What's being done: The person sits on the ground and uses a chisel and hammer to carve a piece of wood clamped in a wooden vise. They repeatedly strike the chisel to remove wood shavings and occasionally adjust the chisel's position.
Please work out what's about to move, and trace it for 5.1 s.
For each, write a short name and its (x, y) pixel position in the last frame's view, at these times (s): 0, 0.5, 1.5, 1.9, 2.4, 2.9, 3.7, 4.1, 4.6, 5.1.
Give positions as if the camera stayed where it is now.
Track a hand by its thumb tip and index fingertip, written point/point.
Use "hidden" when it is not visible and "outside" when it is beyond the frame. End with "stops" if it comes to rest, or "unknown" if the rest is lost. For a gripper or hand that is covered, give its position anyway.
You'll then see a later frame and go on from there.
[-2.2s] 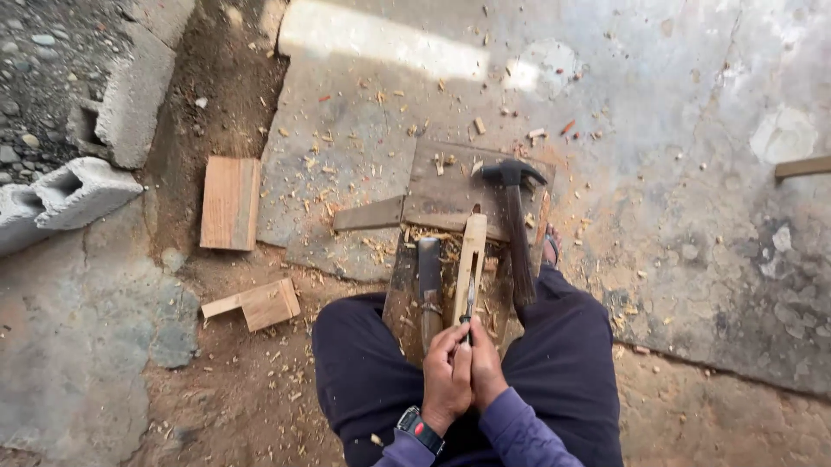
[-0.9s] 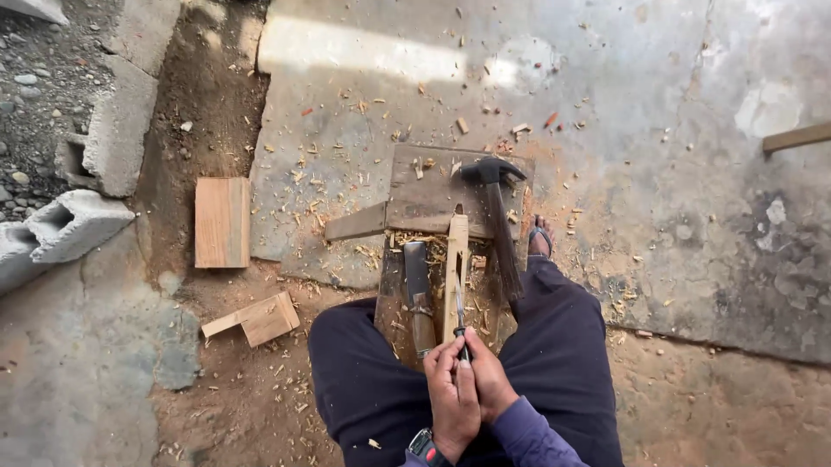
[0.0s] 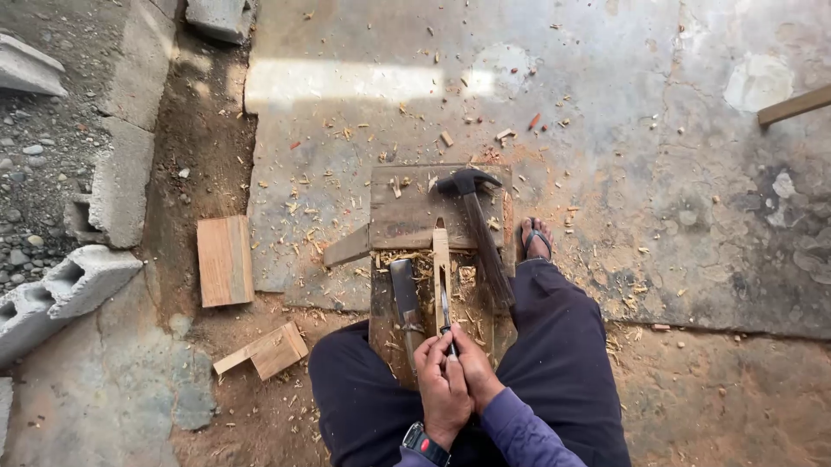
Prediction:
claw hammer with dark wooden handle: (483, 233) (483, 215) (523, 463) (516, 461) (508, 432) (528, 434) outside (484, 454) (502, 415) (561, 429)
narrow chisel with brown wooden handle: (448, 333) (449, 323) (451, 344) (450, 336) (445, 332) (448, 267) (441, 348) (447, 336) (443, 322) (444, 259)
left hand: (451, 356)/(449, 335) (460, 408)/(459, 348) (481, 358)/(464, 350) (478, 354)/(461, 351) (468, 350)/(456, 343) (474, 289)/(461, 280) (465, 377)/(452, 363) (467, 362)/(461, 352) (466, 348)/(457, 337) (431, 250)/(438, 227)
right hand: (457, 323)/(443, 339) (488, 260)/(507, 258) (512, 448)/(531, 420) (503, 438)/(530, 409) (495, 420)/(515, 395) (509, 412)/(525, 393) outside/(511, 443) (480, 423)/(507, 399) (488, 399)/(516, 380) (551, 435)/(568, 422)

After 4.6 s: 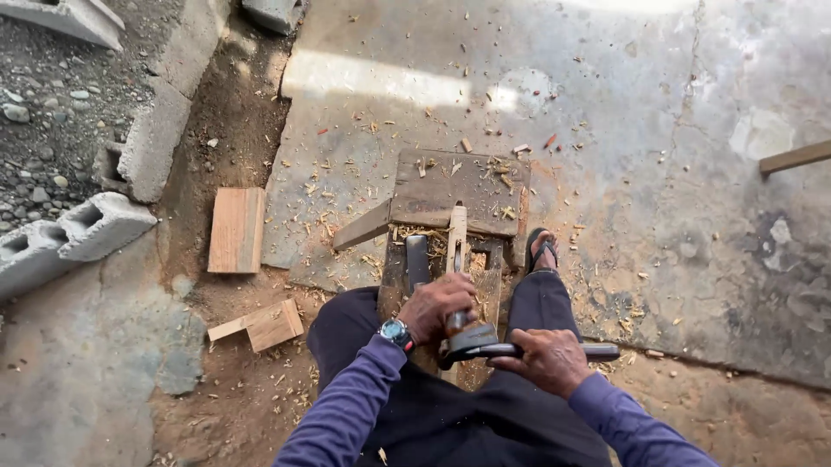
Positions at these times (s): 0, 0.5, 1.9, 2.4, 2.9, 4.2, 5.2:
claw hammer with dark wooden handle: (513, 350) (552, 402) hidden (643, 342) (670, 343) (525, 300) (633, 409)
narrow chisel with brown wooden handle: (457, 288) (463, 236) (525, 269) (514, 256) (529, 260) (475, 272) (477, 284)
left hand: (477, 314)/(468, 304) (451, 226)/(461, 204) (566, 277)/(552, 272) (556, 266)/(543, 250) (568, 272)/(559, 255) (503, 270)/(493, 267) (511, 290)/(482, 277)
right hand: (492, 368)/(520, 355) (548, 422)/(565, 413) unknown

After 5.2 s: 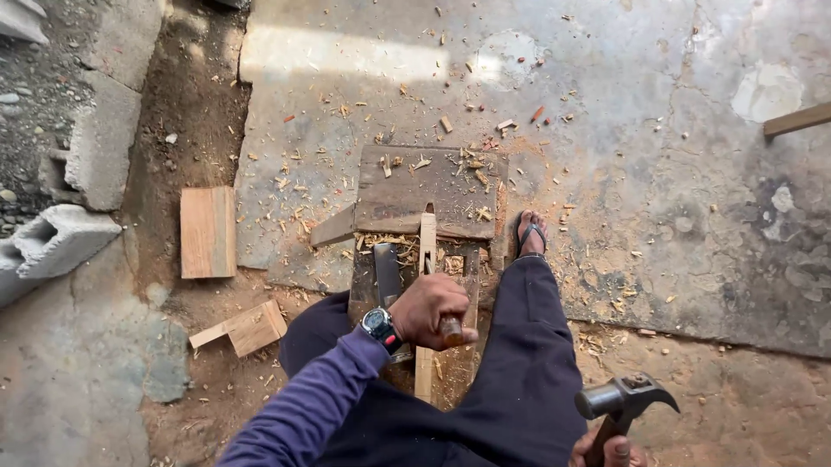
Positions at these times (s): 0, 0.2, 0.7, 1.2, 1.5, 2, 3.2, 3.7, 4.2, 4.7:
claw hammer with dark wooden handle: (615, 424) (625, 422) (620, 424) (605, 436) (568, 400) (485, 345) (590, 368) (585, 330) (561, 110) (544, 111)
narrow chisel with brown wooden handle: (444, 311) (413, 211) (421, 228) (409, 244) (433, 271) (434, 327) (421, 238) (450, 199) (451, 193) (452, 200)
left hand: (480, 318)/(449, 303) (445, 195)/(437, 215) (455, 211)/(435, 229) (439, 225)/(425, 237) (464, 261)/(448, 265) (459, 305)/(448, 308) (460, 235)/(437, 233) (480, 186)/(461, 194) (476, 178)/(459, 187) (478, 190)/(462, 196)
right hand: (621, 436)/(588, 442) (630, 435)/(593, 441) (629, 439)/(593, 448) (612, 453)/(579, 451) (573, 422)/(549, 417) (486, 337)/(478, 369) (583, 373)/(588, 398) (571, 344)/(585, 359) (550, 124)/(555, 149) (529, 123)/(543, 143)

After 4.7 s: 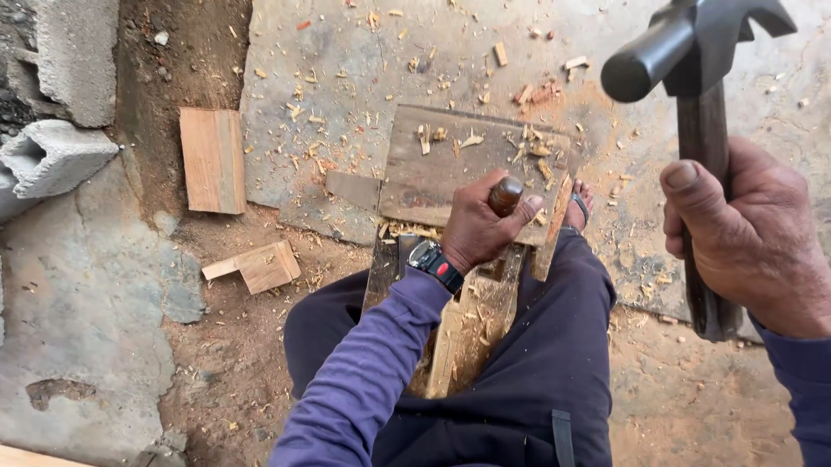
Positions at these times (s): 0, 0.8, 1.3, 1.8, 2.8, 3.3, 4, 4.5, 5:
claw hammer with dark wooden handle: (704, 143) (558, 215) (600, 159) (551, 232) (651, 289) (642, 275) (639, 177) (598, 160) (551, 186)
narrow chisel with brown wooden handle: (500, 205) (486, 207) (484, 202) (479, 221) (496, 195) (490, 201) (484, 204) (485, 193) (483, 191)
left hand: (540, 200)/(514, 200) (525, 198)/(507, 187) (516, 198)/(500, 188) (512, 214)/(498, 211) (553, 200)/(518, 213) (537, 189)/(504, 206) (523, 195)/(502, 197) (517, 190)/(502, 187) (512, 188)/(502, 183)
right hand: (670, 169)/(673, 184) (550, 228)/(576, 243) (562, 196)/(583, 218) (551, 241)/(571, 251) (640, 309)/(634, 326) (641, 292)/(629, 304) (612, 212)/(626, 231) (584, 151)/(604, 180) (539, 187)/(571, 219)

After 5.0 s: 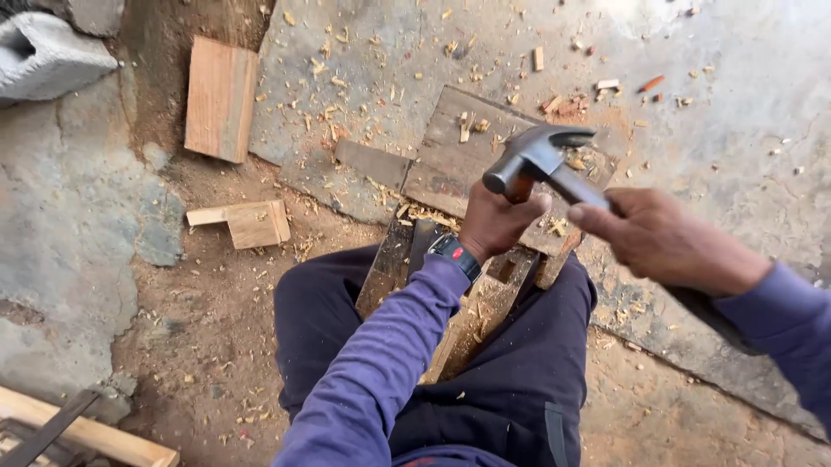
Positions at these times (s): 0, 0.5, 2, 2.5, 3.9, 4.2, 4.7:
claw hammer with dark wooden handle: (592, 204) (673, 138) (624, 334) (663, 243) (666, 238) (669, 247) (618, 248)
narrow chisel with brown wooden handle: (514, 195) (506, 192) (535, 212) (520, 205) (525, 178) (529, 204) (530, 231)
left hand: (545, 197)/(534, 190) (537, 201)/(520, 196) (584, 225)/(546, 226) (564, 203)/(536, 207) (569, 187)/(538, 194) (572, 208)/(544, 210) (578, 225)/(570, 202)
right hand: (582, 202)/(603, 239) (640, 148)/(639, 181) (595, 339)/(602, 339) (641, 259)/(621, 265) (656, 254)/(644, 274) (663, 260)/(647, 276) (608, 259)/(618, 277)

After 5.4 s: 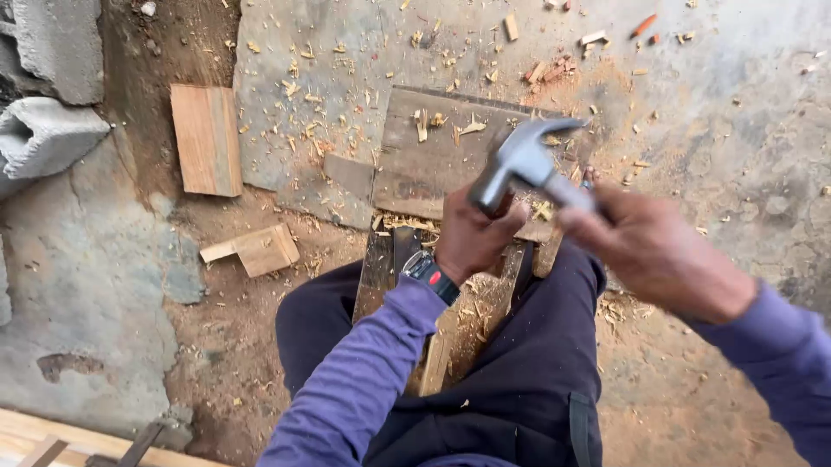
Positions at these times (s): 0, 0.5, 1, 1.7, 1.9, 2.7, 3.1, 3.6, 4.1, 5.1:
claw hammer with dark wooden handle: (578, 204) (581, 209) (579, 273) (567, 235) (590, 194) (623, 214) (629, 222) (565, 255) (577, 200) (583, 269)
narrow chisel with brown wooden handle: (493, 210) (493, 199) (478, 300) (479, 218) (479, 211) (465, 207) (482, 218) (476, 229) (477, 214) (465, 280)
left hand: (522, 201)/(512, 192) (517, 199)/(504, 192) (517, 304)/(495, 297) (517, 211)/(504, 194) (507, 210)/(493, 203) (502, 201)/(480, 211) (517, 210)/(497, 215) (520, 228)/(502, 213) (510, 209)/(498, 199) (500, 261)/(480, 269)
right hand: (565, 206)/(584, 224) (571, 186)/(587, 214) (561, 280)/(577, 306) (559, 241)/(573, 259) (566, 217)/(577, 237) (603, 224)/(615, 249) (608, 238)/(615, 256) (553, 265)/(568, 266) (555, 222)/(566, 233) (558, 253)/(577, 286)

